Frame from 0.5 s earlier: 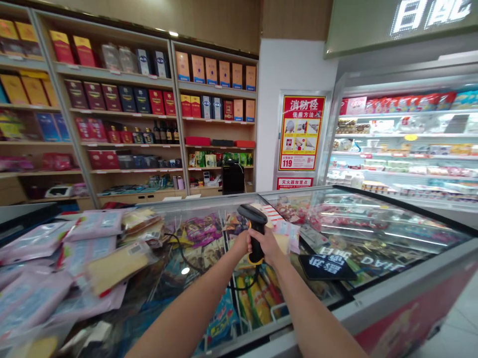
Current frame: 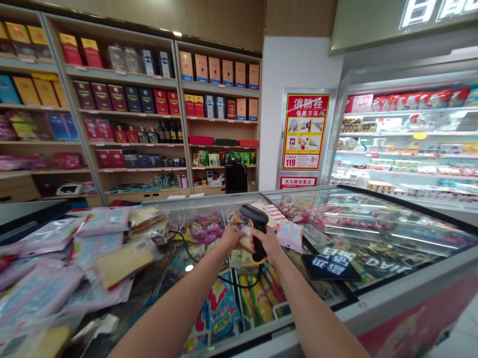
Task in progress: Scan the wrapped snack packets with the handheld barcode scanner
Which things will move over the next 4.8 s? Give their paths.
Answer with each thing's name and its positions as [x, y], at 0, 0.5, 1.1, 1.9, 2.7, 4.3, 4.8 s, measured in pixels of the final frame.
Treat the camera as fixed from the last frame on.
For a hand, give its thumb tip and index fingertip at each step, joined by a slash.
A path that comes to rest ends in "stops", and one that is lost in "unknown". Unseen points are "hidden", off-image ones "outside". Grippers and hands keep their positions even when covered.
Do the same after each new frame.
black and yellow barcode scanner: [257, 229] [255, 232] [252, 238] [249, 241] [154, 272] [259, 234] [282, 237]
clear-wrapped yellow cake packet: hidden hidden [228, 217] [224, 220] [111, 245] [133, 280] [133, 280]
right hand: [248, 228]/[250, 228] [246, 232]/[249, 232] [242, 239]/[248, 237] [238, 241]/[243, 240] [133, 278]/[149, 271] [249, 234]/[254, 234] [273, 231]/[273, 233]

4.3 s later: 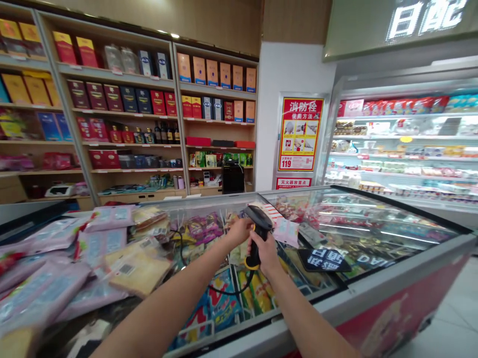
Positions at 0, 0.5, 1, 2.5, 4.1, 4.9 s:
black and yellow barcode scanner: [258, 231] [279, 233] [276, 233] [244, 241] [134, 260] [257, 216]
pink snack packet: [286, 232] hidden hidden [222, 228] [57, 246] [99, 258]
right hand: [249, 230]/[253, 231] [271, 228]/[271, 230] [266, 230]/[269, 234] [234, 242]/[240, 245] [110, 267]/[132, 260] [249, 214]/[253, 217]

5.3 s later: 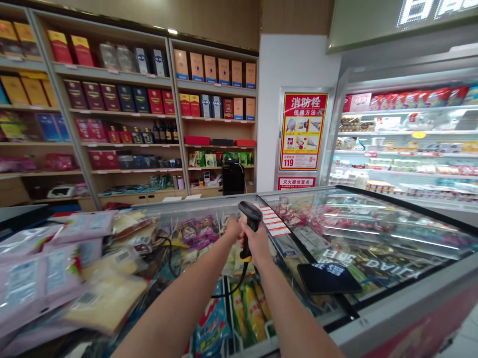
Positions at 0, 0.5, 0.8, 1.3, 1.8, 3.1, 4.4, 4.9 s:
black and yellow barcode scanner: [249, 224] [237, 239] [237, 239] [237, 241] [231, 239] [71, 273] [243, 228] [245, 225]
clear-wrapped yellow cake packet: hidden [216, 229] [218, 230] [218, 231] [213, 230] [25, 259] hidden hidden
right hand: [240, 222]/[247, 225] [226, 240]/[233, 240] [226, 241]/[233, 243] [227, 242]/[232, 243] [220, 240]/[227, 241] [31, 285]/[66, 278] [234, 232]/[239, 228] [236, 231]/[240, 227]

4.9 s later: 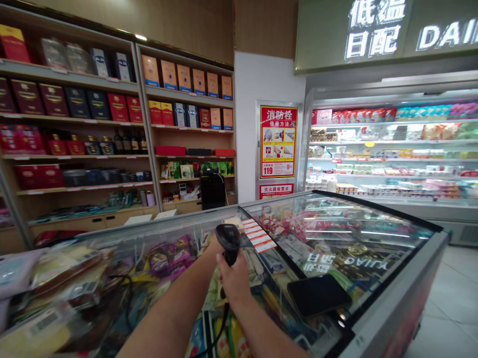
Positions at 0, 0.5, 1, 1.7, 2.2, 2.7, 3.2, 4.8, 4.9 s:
black and yellow barcode scanner: [229, 247] [231, 249] [231, 250] [219, 270] [218, 275] [209, 277] [42, 355] [161, 320] [158, 322]
clear-wrapped yellow cake packet: [233, 223] [202, 272] [199, 280] [185, 245] [186, 245] [179, 252] outside hidden hidden
right hand: [218, 256]/[223, 250] [221, 255]/[225, 252] [222, 253]/[225, 253] [206, 274]/[214, 275] [204, 279]/[212, 286] [195, 282]/[204, 283] outside [130, 350]/[157, 321] [128, 349]/[156, 321]

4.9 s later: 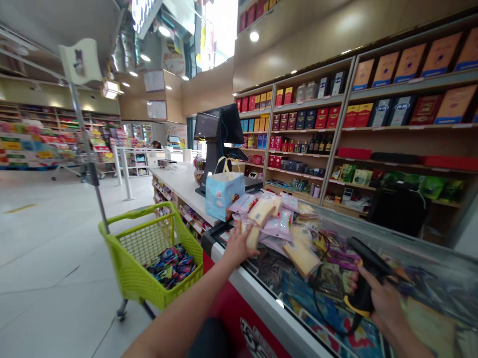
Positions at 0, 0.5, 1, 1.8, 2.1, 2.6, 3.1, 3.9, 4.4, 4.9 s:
black and yellow barcode scanner: [367, 271] [366, 268] [369, 266] [374, 265] [375, 264] [373, 264] [375, 268] [384, 255] [392, 254] [396, 264]
clear-wrapped yellow cake packet: [302, 258] [302, 258] [302, 258] [286, 260] [280, 260] stops
clear-wrapped yellow cake packet: [261, 211] [261, 211] [261, 211] [261, 211] [261, 211] [261, 211] [231, 230] [326, 260] stops
left hand: [256, 256]/[251, 224] [252, 238]/[251, 214] [248, 234]/[241, 216] [288, 267]/[294, 258] [266, 245]/[258, 247] [270, 248]/[261, 234] [230, 243]/[224, 224] outside unknown
right hand: [352, 266]/[359, 269] [351, 261]/[357, 268] [356, 256]/[358, 267] [359, 254]/[369, 265] [359, 254]/[370, 265] [360, 254]/[368, 265] [358, 258]/[368, 269] [370, 246]/[379, 258] [378, 242]/[385, 252] [381, 252]/[389, 263]

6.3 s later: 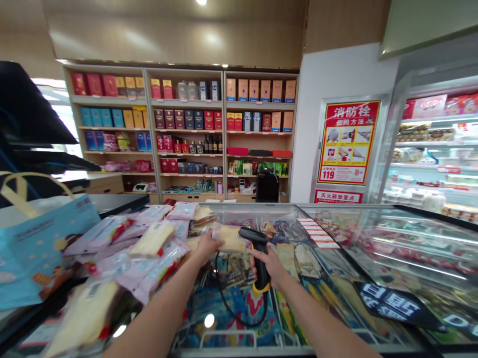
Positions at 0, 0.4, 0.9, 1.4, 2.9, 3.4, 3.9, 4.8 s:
black and yellow barcode scanner: [258, 252] [256, 255] [257, 256] [258, 257] [302, 238] [245, 245] [241, 250] [236, 254]
clear-wrapped yellow cake packet: [230, 238] [224, 233] [224, 234] [226, 235] [319, 235] stops
clear-wrapped yellow cake packet: [153, 239] [153, 239] [153, 239] [153, 239] [153, 239] [150, 248] [169, 244] [202, 236]
left hand: [223, 242]/[220, 236] [218, 238]/[215, 231] [218, 241]/[218, 231] [218, 241]/[217, 232] [253, 220]/[249, 213] [149, 259]/[131, 263] unknown
right hand: [250, 250]/[252, 252] [246, 255]/[253, 261] [246, 257]/[252, 261] [246, 256]/[252, 261] [290, 233]/[296, 240] [233, 245]/[242, 249] [231, 254]/[240, 254] [227, 261]/[233, 257]

